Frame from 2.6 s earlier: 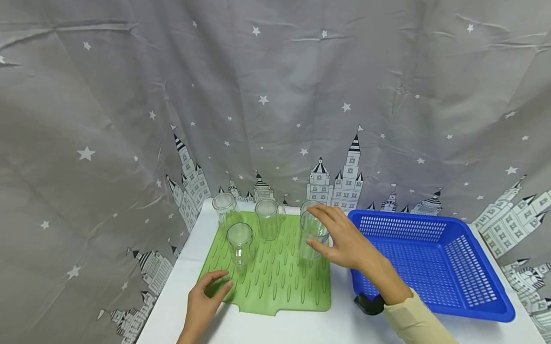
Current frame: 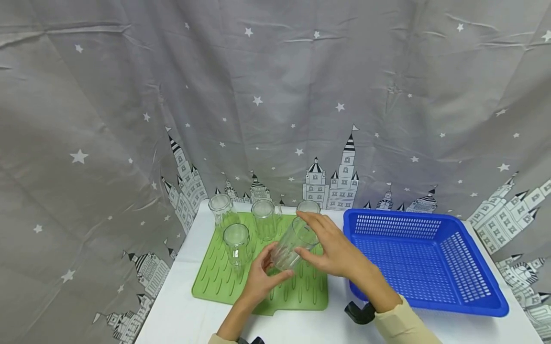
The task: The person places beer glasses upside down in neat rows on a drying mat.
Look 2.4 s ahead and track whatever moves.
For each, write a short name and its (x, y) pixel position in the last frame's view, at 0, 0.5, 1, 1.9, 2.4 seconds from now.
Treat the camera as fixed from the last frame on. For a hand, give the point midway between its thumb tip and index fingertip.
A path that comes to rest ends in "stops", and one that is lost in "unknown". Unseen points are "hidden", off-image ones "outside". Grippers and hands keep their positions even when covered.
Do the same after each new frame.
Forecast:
left hand: (276, 255) (272, 248) (278, 248) (282, 244) (280, 242)
right hand: (286, 230) (299, 227) (301, 230) (306, 233) (309, 236)

